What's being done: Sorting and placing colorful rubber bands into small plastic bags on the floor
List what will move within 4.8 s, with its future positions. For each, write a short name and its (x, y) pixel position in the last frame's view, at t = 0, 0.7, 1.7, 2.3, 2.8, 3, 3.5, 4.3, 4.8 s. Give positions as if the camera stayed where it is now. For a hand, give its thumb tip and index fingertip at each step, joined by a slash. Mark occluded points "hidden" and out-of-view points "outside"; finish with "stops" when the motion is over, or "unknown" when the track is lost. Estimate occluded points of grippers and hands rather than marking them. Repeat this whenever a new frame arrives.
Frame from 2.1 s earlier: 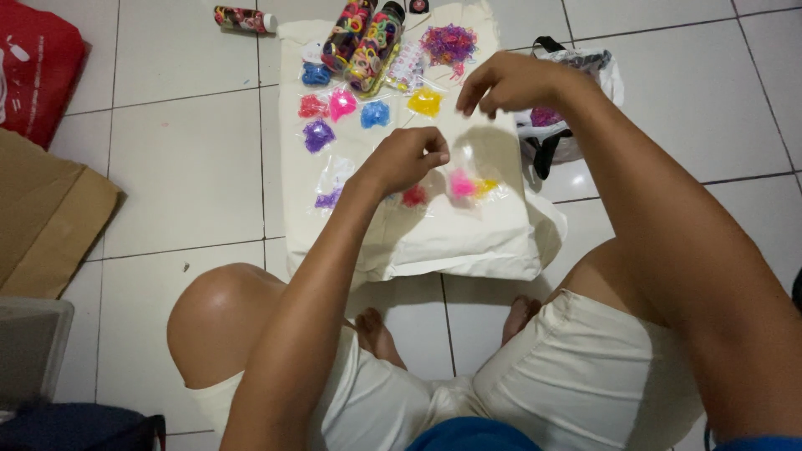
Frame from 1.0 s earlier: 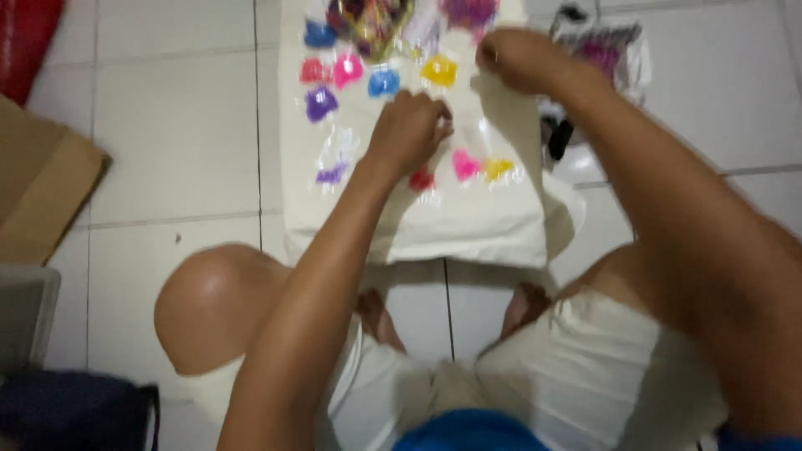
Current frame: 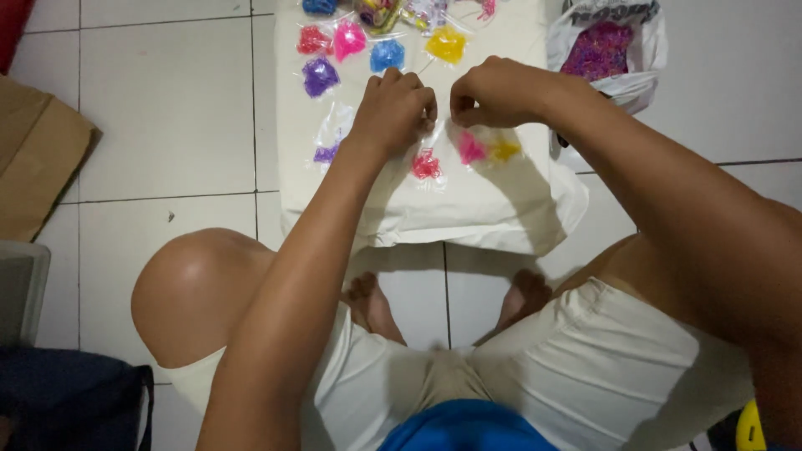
small clear bag of red rubber bands: (426, 159) (425, 154) (421, 154) (421, 154) (421, 154) (421, 154) (421, 160) (431, 152) (437, 143)
left hand: (421, 120)/(427, 117) (423, 111)/(430, 110) (387, 112)/(406, 113) (421, 120)/(417, 95) (423, 119)/(420, 97) (419, 118)/(417, 98) (414, 115)/(414, 109) (418, 107)/(421, 112) (414, 102)/(431, 97)
right hand: (465, 119)/(460, 119) (453, 93)/(452, 96) (490, 48)/(476, 49) (494, 27)/(480, 14) (484, 19)/(485, 13) (487, 20)/(492, 11) (486, 19)/(489, 11) (493, 18)/(490, 13) (470, 37)/(474, 39)

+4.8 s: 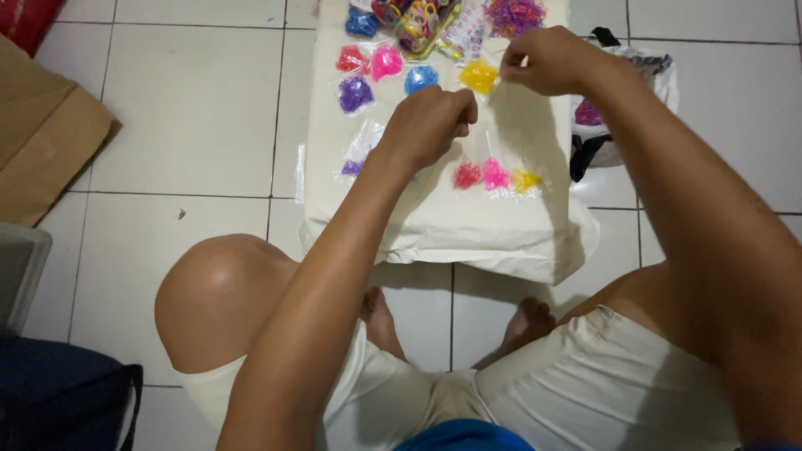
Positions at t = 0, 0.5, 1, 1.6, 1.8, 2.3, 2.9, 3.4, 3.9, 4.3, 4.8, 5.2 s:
small clear bag of red rubber bands: (467, 169) (469, 166) (472, 158) (462, 147) (460, 150) (453, 173) stops
left hand: (447, 128)/(464, 125) (459, 122)/(471, 124) (454, 119)/(463, 126) (462, 113)/(473, 117) (456, 118)/(469, 120) (445, 117)/(456, 116) (442, 120)/(454, 124) (439, 122)/(457, 123) (434, 130)/(455, 132) stops
right hand: (504, 73)/(506, 75) (478, 133)/(492, 134) (509, 137)/(483, 138) (488, 152)/(484, 144) (488, 149)/(465, 143) (534, 48)/(539, 35) (526, 46)/(530, 44) (539, 60)/(534, 54) (532, 69)/(533, 63) (537, 96)/(537, 89) (530, 96)/(528, 90) (536, 107)/(523, 88)

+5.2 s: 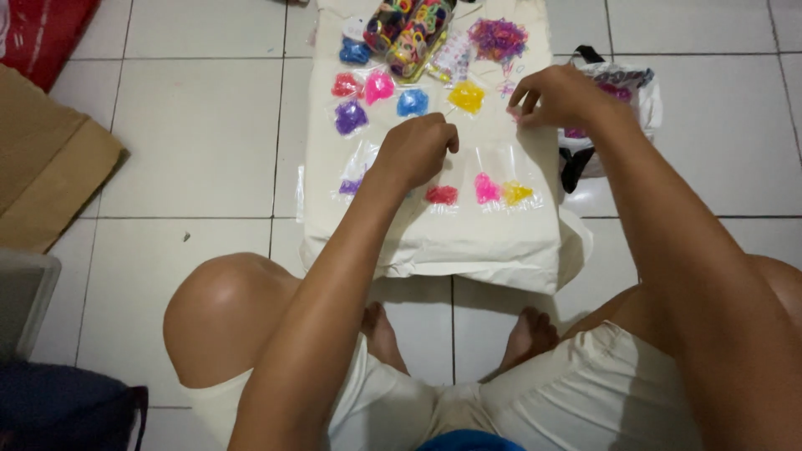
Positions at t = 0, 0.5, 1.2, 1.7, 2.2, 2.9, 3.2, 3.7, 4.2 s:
left hand: (428, 151)/(448, 152) (429, 152)/(449, 152) (434, 149)/(453, 148) (445, 140)/(453, 140) (441, 142)/(450, 140) (464, 156)/(468, 139) (475, 161)/(473, 143) (471, 165)/(475, 148) (476, 154)/(479, 141)
right hand: (523, 124)/(510, 107) (516, 123)/(508, 113) (515, 114)/(510, 107) (517, 112)/(512, 108) (511, 113)/(521, 112) (518, 116)/(515, 110) (518, 107)/(508, 111) (519, 120)/(513, 114) (506, 111)/(509, 106)

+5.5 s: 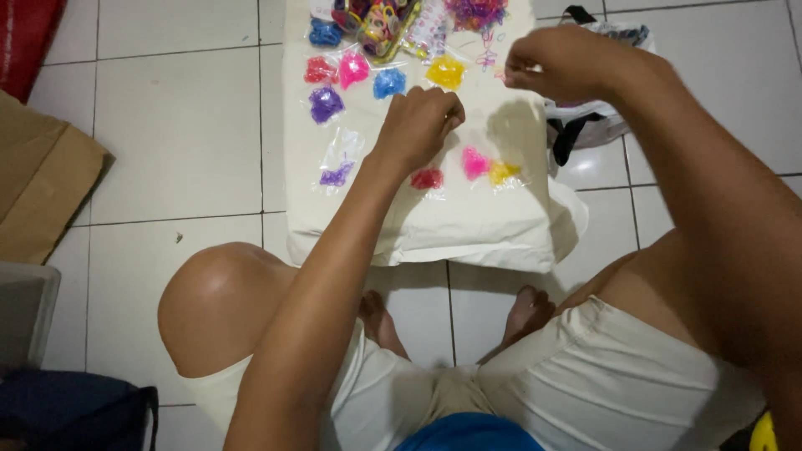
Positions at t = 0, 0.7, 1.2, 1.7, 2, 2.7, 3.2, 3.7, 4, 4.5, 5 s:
small clear bag of pink rubber bands: (472, 158) (451, 153) (471, 152) (459, 146) (474, 138) (452, 172) stops
small clear bag of yellow rubber bands: (504, 169) (504, 169) (504, 169) (504, 169) (504, 169) (504, 169) (504, 169) (504, 169) (499, 159) (490, 156) (491, 173)
left hand: (452, 115)/(455, 121) (478, 105)/(477, 101) (464, 108)/(475, 107) (466, 98)/(469, 99) (464, 102)/(468, 103) (437, 121)/(438, 113) (491, 128)/(477, 115) (482, 121)/(485, 124) (482, 115)/(487, 120) (490, 111)/(488, 113) (477, 123)/(477, 128)
right hand: (507, 79)/(516, 82) (490, 108)/(496, 112) (499, 124)/(497, 129) (513, 135)/(475, 131) (491, 129)/(502, 125) (537, 58)/(513, 54) (502, 59)/(502, 59) (503, 55)/(505, 63) (497, 65)/(498, 72) (506, 107)/(507, 110) (520, 67)/(508, 65)

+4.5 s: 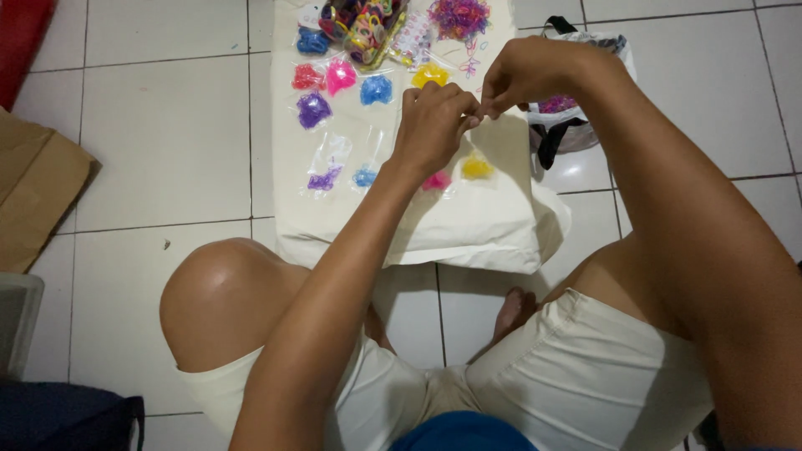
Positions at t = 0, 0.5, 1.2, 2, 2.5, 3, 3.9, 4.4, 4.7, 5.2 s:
left hand: (474, 118)/(472, 120) (462, 130)/(463, 134) (384, 155)/(379, 131) (357, 180)/(358, 184) (395, 138)/(398, 143) (403, 137)/(407, 140) (380, 135)/(381, 139) stops
right hand: (490, 114)/(491, 117) (503, 76)/(491, 74) (480, 85)/(479, 86) (457, 90)/(454, 90) (420, 126)/(415, 131) (421, 117)/(412, 124) (469, 70)/(474, 69) (474, 80)/(474, 68) (476, 86)/(476, 78) (476, 84)/(478, 84)

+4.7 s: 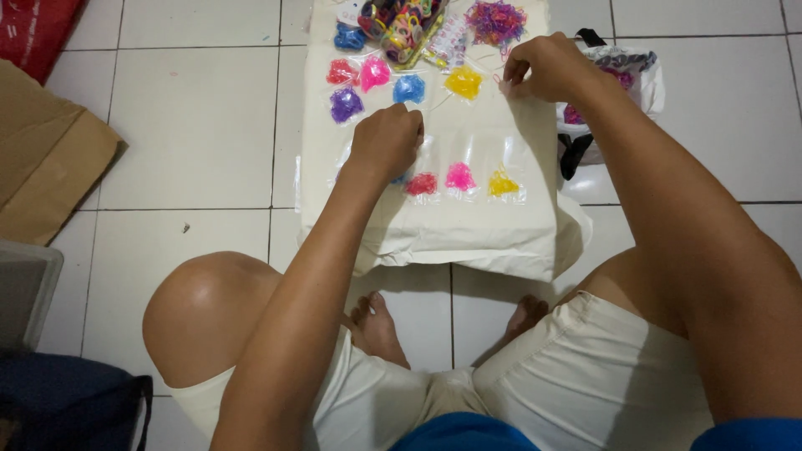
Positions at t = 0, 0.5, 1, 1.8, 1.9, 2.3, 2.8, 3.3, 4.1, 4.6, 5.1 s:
left hand: (412, 134)/(413, 137) (411, 133)/(412, 137) (447, 138)/(458, 110) (464, 128)/(463, 126) (458, 132)/(461, 130) (458, 132)/(459, 133) (462, 131)/(463, 131) (467, 129)/(467, 126) (409, 134)/(411, 125) (398, 165)/(401, 123) (405, 152)/(413, 129)
right hand: (508, 92)/(508, 84) (509, 89)/(510, 90) (502, 109)/(496, 110) (492, 119)/(486, 122) (498, 107)/(491, 110) (508, 102)/(499, 98) (499, 115)/(505, 118) (476, 127)/(473, 137) (500, 107)/(501, 102) (509, 95)/(515, 98) (504, 92)/(510, 99)

